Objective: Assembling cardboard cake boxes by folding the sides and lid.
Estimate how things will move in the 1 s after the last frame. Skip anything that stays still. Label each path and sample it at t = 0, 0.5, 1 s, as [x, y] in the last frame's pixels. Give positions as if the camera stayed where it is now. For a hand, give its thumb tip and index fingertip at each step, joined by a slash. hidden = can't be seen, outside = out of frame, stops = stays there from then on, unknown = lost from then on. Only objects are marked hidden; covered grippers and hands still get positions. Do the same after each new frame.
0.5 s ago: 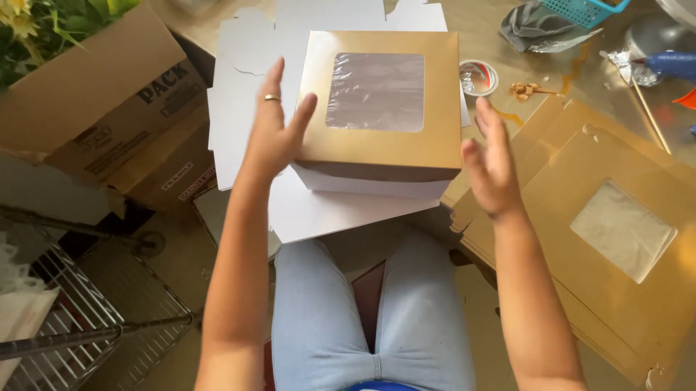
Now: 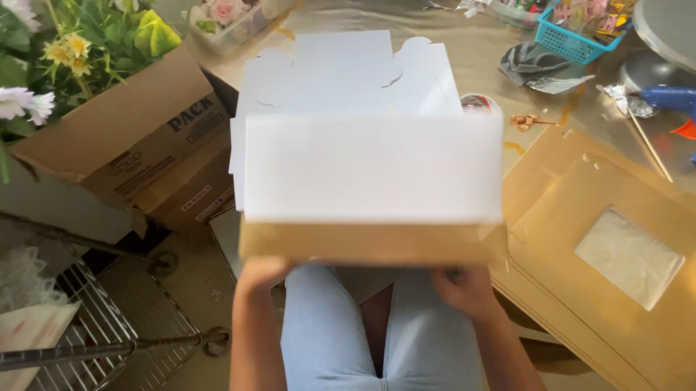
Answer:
gold and white cake box with window lid: [373, 187] [372, 255] [351, 300]
left hand: [296, 234]/[291, 202] [283, 241]/[289, 199] [255, 268]/[281, 253]
right hand: [437, 269]/[446, 242] [442, 261]/[453, 237] [443, 309]/[423, 248]

